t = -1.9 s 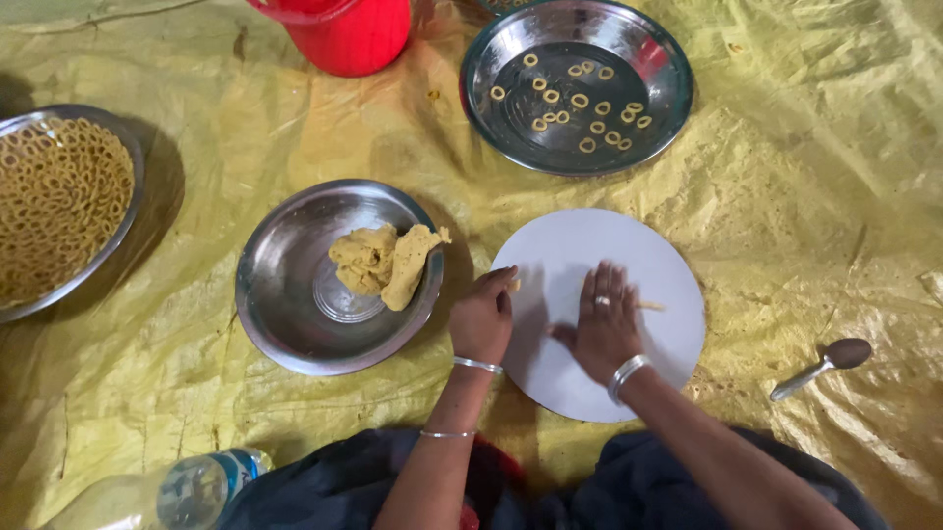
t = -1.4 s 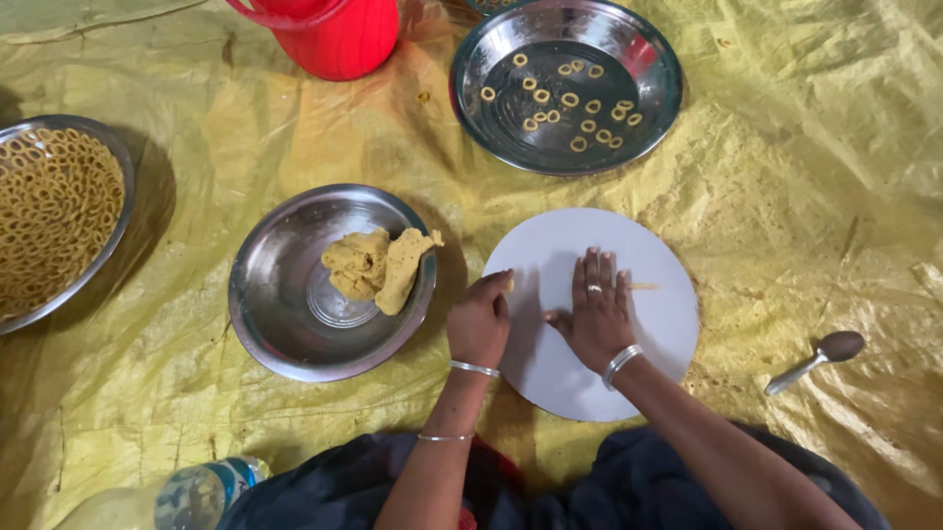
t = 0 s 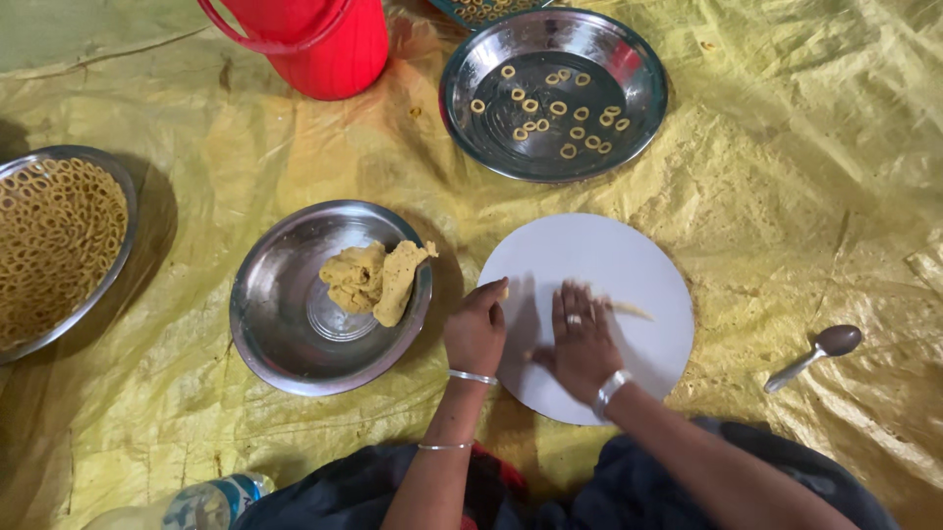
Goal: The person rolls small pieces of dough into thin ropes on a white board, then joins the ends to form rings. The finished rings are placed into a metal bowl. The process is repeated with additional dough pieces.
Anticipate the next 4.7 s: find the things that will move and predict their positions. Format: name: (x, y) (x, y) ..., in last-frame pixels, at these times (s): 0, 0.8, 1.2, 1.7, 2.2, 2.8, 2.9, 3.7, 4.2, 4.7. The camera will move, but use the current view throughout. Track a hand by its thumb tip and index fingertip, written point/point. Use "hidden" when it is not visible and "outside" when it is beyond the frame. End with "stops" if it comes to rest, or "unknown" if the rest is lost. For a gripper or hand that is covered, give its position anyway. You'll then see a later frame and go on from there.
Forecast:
thin dough rope: (613, 305) (596, 287) (597, 284) (591, 276) (590, 275) (594, 299) (591, 307) (589, 275) (588, 280) (586, 286)
right hand: (531, 353)/(562, 289) (579, 328)/(630, 272) (575, 318)/(628, 264) (573, 303)/(628, 250) (565, 312)/(616, 255) (569, 362)/(618, 310) (568, 377)/(613, 321) (559, 315)/(602, 256) (572, 320)/(616, 263) (564, 332)/(608, 274)

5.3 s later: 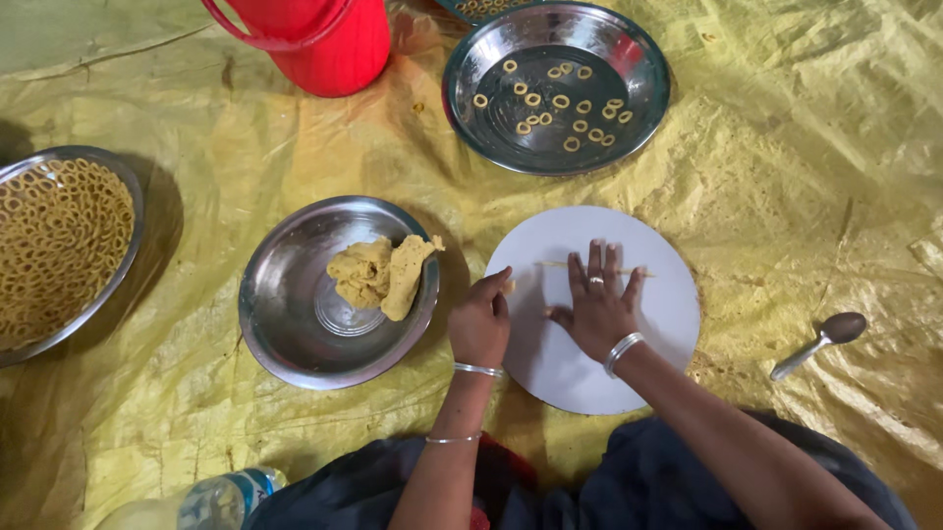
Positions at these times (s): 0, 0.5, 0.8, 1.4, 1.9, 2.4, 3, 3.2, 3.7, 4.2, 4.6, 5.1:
thin dough rope: (598, 269) (603, 273) (596, 297) (594, 262) (591, 271) (601, 277) (599, 279) (598, 283) (598, 281) (590, 287) (602, 282) (603, 291)
left hand: (499, 293)/(508, 270) (503, 294)/(511, 270) (501, 292)/(512, 269) (500, 295)/(510, 270) (500, 294)/(509, 272) (499, 294)/(508, 273) (502, 296)/(511, 274) (501, 296)/(512, 274) (503, 296)/(514, 272) (501, 295)/(510, 273) (503, 295)/(510, 274) (521, 305)/(530, 280)
right hand: (547, 312)/(578, 256) (531, 320)/(560, 260) (526, 360)/(558, 295) (579, 303)/(618, 254) (574, 304)/(608, 254) (609, 315)/(644, 268) (598, 323)/(640, 270) (595, 333)/(640, 276) (581, 338)/(626, 282) (572, 343)/(619, 286) (523, 328)/(544, 263) (522, 330)/(544, 273)

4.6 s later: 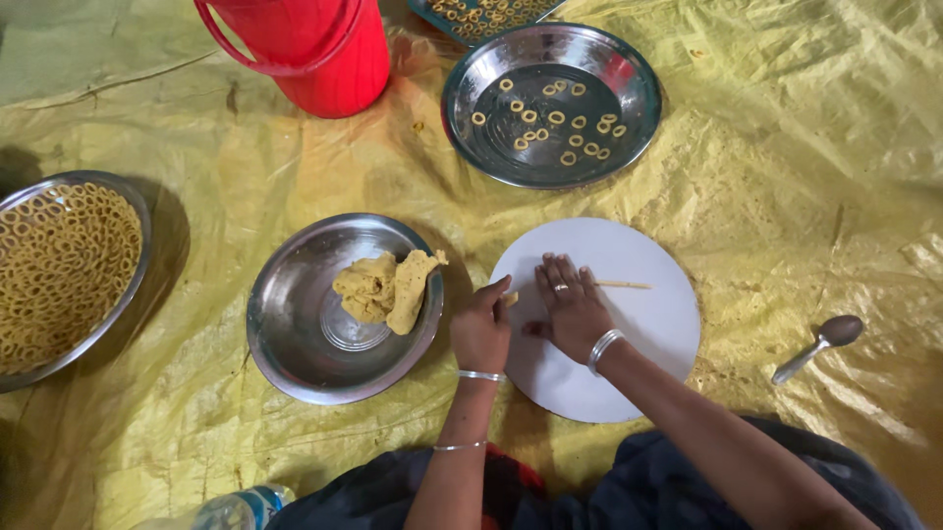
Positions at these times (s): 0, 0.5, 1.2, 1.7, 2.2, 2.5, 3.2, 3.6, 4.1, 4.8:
thin dough rope: (598, 284) (600, 293) (591, 300) (591, 300) (591, 300) (580, 285) (580, 239) (589, 287) (577, 278) (579, 284)
small dough piece: (510, 297) (510, 289) (511, 278) stops
left hand: (502, 300)/(508, 279) (519, 308)/(528, 284) outside outside (378, 510)/(362, 456) (519, 288)/(522, 267) (574, 311)/(577, 318) (577, 286)/(583, 282) (577, 279)/(577, 270) (576, 293)/(581, 293)
right hand: (523, 332)/(541, 267) (522, 334)/(541, 277) outside outside (879, 475)/(889, 418) (597, 296)/(598, 290) (588, 235)/(588, 233) (615, 293)/(618, 285) (595, 291)/(593, 284) (592, 294)/(602, 276)

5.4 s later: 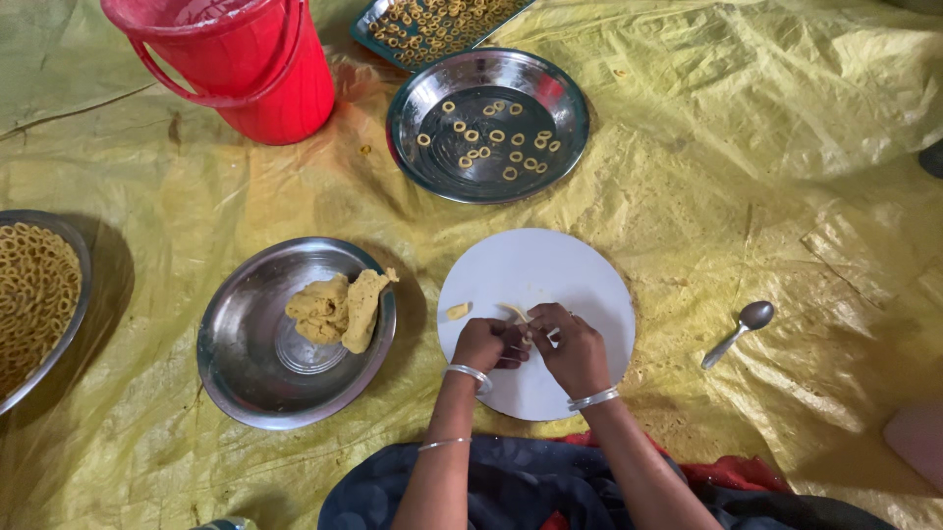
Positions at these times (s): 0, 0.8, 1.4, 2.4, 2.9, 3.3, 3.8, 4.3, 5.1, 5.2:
dough ring: hidden (530, 350) (537, 322) (526, 141) stops
left hand: (521, 325)/(525, 338) (527, 341)/(529, 349) (529, 336)/(525, 327) (485, 312)/(485, 307) (517, 338)/(514, 344) (515, 321)/(520, 326) (522, 322)/(525, 319) (513, 318)/(515, 306) (517, 320)/(520, 319) (518, 320)/(520, 316)
right hand: (531, 331)/(534, 314) (541, 335)/(531, 330) (551, 321)/(542, 315) (540, 242)/(543, 233) (556, 346)/(561, 340) (542, 347)/(545, 341) (549, 330)/(548, 315) (539, 329)/(538, 323) (531, 331)/(535, 315) (531, 331)/(535, 313)

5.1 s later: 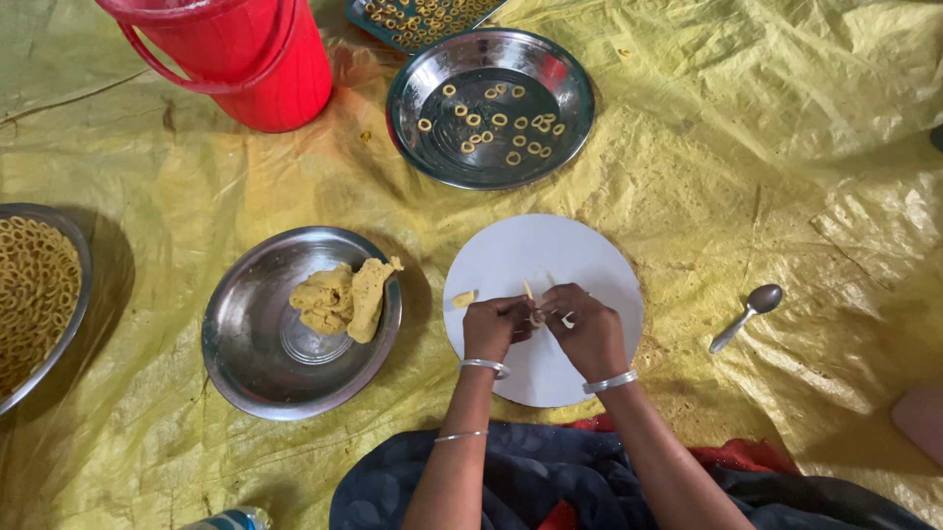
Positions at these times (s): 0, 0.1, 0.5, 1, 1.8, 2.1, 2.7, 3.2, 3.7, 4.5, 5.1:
thin dough rope: (530, 300) (532, 301) (534, 313) hidden hidden hidden (560, 288) (560, 288) (560, 288) (565, 289) hidden
small dough piece: (464, 297) (464, 297) (464, 297) (464, 297) (464, 297) (464, 297) (464, 297) (462, 295) (500, 302) (508, 327) hidden
dough ring: hidden hidden hidden (541, 342) hidden hidden (547, 330) (485, 136) stops
left hand: (529, 303)/(531, 302) (530, 303)/(531, 299) (537, 315)/(522, 284) (538, 334)/(523, 295) (533, 343)/(530, 307) (528, 342)/(532, 306) (525, 316)/(528, 307) (449, 288)/(446, 272) (502, 305)/(469, 268) (494, 324)/(491, 292) (469, 308)/(476, 288)
right hand: (544, 314)/(548, 298) (544, 314)/(548, 296) (538, 320)/(542, 300) (543, 334)/(535, 319) (565, 311)/(562, 298) (567, 310)/(572, 298) (567, 309)/(537, 317) (573, 193)/(572, 171) (518, 325)/(511, 299) (535, 327)/(520, 319) (579, 323)/(575, 303)

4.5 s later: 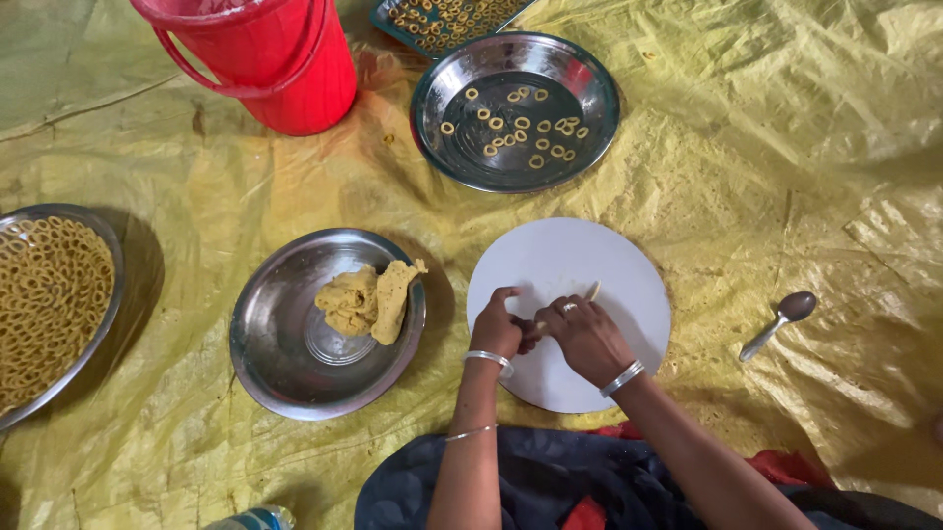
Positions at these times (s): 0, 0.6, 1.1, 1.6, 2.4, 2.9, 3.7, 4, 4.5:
thin dough rope: (592, 293) hidden hidden (584, 320) hidden hidden hidden hidden hidden
small dough piece: (533, 330) hidden hidden hidden (502, 286) stops
left hand: (520, 327)/(517, 295) (495, 310)/(502, 291) (498, 316)/(500, 304) (501, 303)/(506, 283) (499, 309)/(509, 289) (499, 303)/(507, 286) (497, 291)/(500, 272) stops
right hand: (562, 331)/(547, 322) (605, 327)/(602, 306) (554, 238)/(588, 194) (590, 292)/(588, 259) (541, 365)/(547, 302) (531, 374)/(543, 307) (579, 358)/(583, 290) (565, 384)/(583, 321) (560, 329)/(595, 272)

